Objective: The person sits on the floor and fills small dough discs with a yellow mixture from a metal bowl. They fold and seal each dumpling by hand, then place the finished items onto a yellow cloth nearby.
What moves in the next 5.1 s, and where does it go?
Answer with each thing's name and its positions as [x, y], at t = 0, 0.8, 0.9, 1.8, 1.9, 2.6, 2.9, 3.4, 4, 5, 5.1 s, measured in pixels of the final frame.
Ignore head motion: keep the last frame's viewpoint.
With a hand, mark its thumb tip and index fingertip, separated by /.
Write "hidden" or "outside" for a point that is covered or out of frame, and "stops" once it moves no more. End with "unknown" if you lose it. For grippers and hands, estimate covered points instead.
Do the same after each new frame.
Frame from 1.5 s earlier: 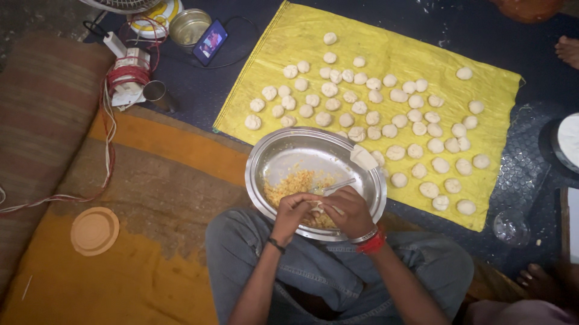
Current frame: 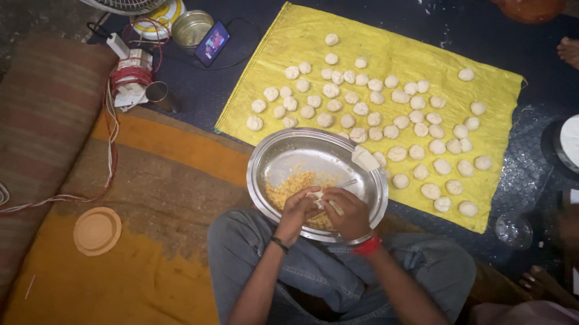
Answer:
left hand: [311, 198]/[319, 190] [309, 202]/[313, 189] [311, 196]/[314, 188] [312, 200]/[316, 198] [311, 200]/[315, 195] [321, 206]/[321, 187] [321, 208]/[321, 185] [321, 209]/[322, 188] [322, 210]/[320, 188] [321, 216]/[322, 188] [321, 216]/[318, 186]
right hand: [323, 202]/[326, 196] [321, 205]/[321, 199] [322, 205]/[322, 198] [322, 205]/[321, 199] [322, 204]/[322, 198] [329, 197]/[333, 188] stops

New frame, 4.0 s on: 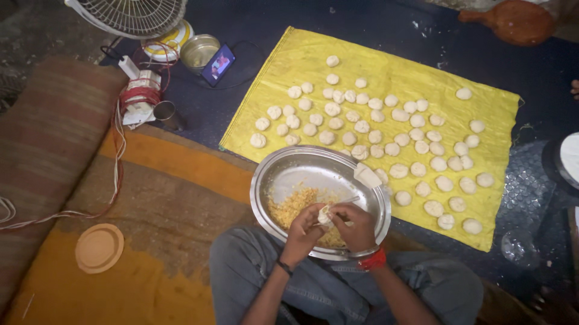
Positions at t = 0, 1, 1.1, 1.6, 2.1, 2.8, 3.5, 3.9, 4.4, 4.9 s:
filled dough dumpling: [326, 215] [327, 214] [328, 213] [327, 214] [324, 212] [318, 210] [317, 212] [315, 212] [314, 211] [317, 215]
left hand: [326, 228]/[324, 206] [325, 234]/[325, 205] [325, 234]/[322, 204] [326, 232]/[319, 202] [323, 230]/[319, 202] [312, 215]/[315, 203] [314, 215]/[315, 208] [314, 216]/[314, 201] [308, 213]/[318, 201] [309, 212]/[320, 204]

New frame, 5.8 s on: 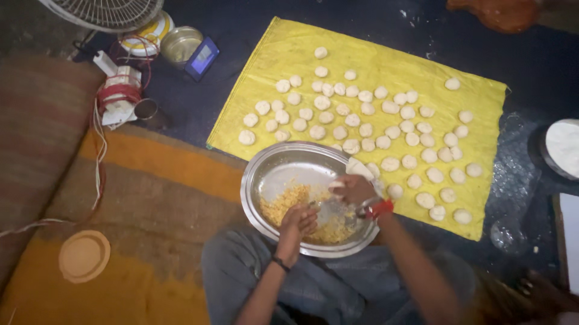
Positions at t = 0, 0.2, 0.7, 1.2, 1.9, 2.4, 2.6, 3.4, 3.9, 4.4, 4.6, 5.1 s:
filled dough dumpling: [337, 187] [356, 133] [360, 53] stops
flat dough disc: [359, 169] [359, 169] [359, 169] [359, 169] [338, 193] [300, 213] [293, 206] [273, 201] [309, 213] [329, 221] stops
metal spoon: [322, 201] [322, 201] [322, 201] [322, 201] [323, 204] [323, 205] [325, 202] [326, 201] hidden hidden hidden [350, 210]
left hand: [299, 210]/[307, 207] [301, 212]/[308, 209] [303, 210]/[309, 208] [305, 212]/[311, 211] [307, 210]/[322, 210] [297, 208]/[301, 203] [293, 209]/[292, 197] [273, 196]/[275, 190] [304, 212]/[299, 205] [332, 249]/[336, 238] [320, 233]/[320, 223] [326, 232]/[319, 228]
right hand: [331, 189]/[332, 187] [360, 125]/[358, 126] [382, 168]/[386, 176] [376, 170]/[369, 175] [340, 190]/[335, 174] [335, 200]/[328, 191] [335, 199]/[333, 199] [340, 199]/[337, 196] [325, 208]/[328, 197] [343, 211]/[324, 210] [344, 213]/[330, 204] [341, 217]/[326, 208]

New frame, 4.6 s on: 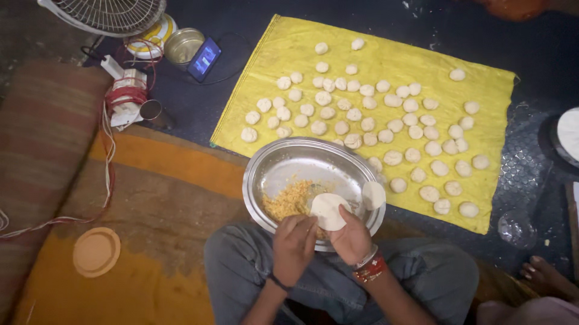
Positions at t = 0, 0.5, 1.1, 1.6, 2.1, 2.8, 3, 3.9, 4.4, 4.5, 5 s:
left hand: [315, 226]/[315, 217] [321, 225]/[315, 222] [318, 226]/[313, 220] [319, 225]/[315, 221] [321, 226]/[317, 227] [318, 225]/[315, 220] [320, 228]/[318, 221] [316, 231]/[313, 227] [329, 243]/[326, 219] [327, 244]/[324, 221] [319, 235]/[315, 222]
right hand: [342, 206]/[328, 198] [339, 211]/[324, 202] [338, 211]/[323, 201] [333, 216]/[319, 203] [335, 215]/[319, 205] [337, 215]/[321, 202] [340, 212]/[324, 199] [345, 207]/[324, 197] stops

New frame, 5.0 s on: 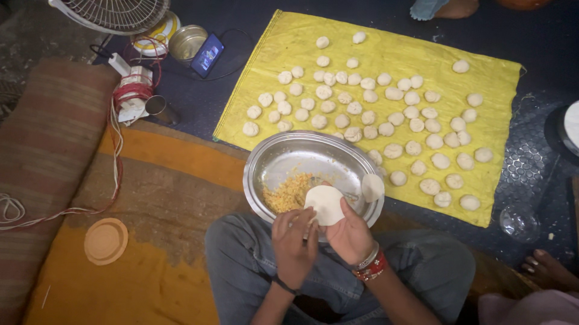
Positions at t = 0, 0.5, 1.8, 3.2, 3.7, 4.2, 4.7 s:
flat dough disc: [324, 205] [321, 208] [325, 209] [321, 210] [300, 209] [271, 189] [270, 188]
metal spoon: [338, 191] [338, 191] [338, 191] [338, 191] [329, 186] [327, 189] [310, 199]
left hand: [315, 223]/[311, 210] [316, 217]/[313, 202] [218, 192]/[201, 184] [272, 209]/[281, 210] [281, 204]/[296, 195] [261, 182]/[267, 180] [262, 183]/[270, 179]
right hand: [345, 198]/[323, 185] [333, 205]/[318, 189] [345, 197]/[323, 186] [340, 199]/[318, 186] [343, 188]/[342, 176] [338, 189]/[339, 192] [317, 202]/[313, 198]

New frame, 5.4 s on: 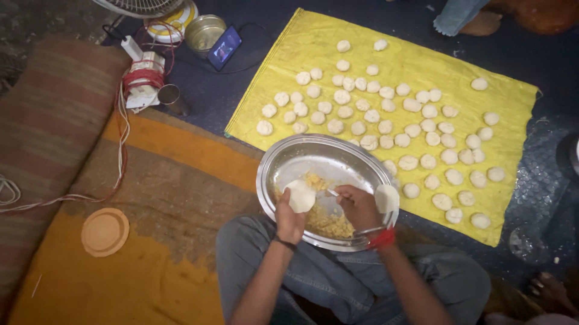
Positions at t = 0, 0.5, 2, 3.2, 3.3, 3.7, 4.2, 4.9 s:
flat dough disc: [299, 196] [297, 193] [298, 194] [317, 210] stops
left hand: [286, 189]/[297, 184] [275, 187]/[290, 179] [281, 185]/[295, 180] [317, 197]/[321, 196] [316, 197]/[321, 194] [323, 204]/[323, 201] [315, 203]/[320, 198] [325, 205]/[323, 197]
right hand: [338, 199]/[336, 192] [341, 198]/[337, 189] [347, 195]/[344, 187] [333, 217]/[329, 205] [332, 216]/[330, 205] [331, 212]/[331, 208] [333, 212]/[330, 203] [338, 211]/[336, 202]

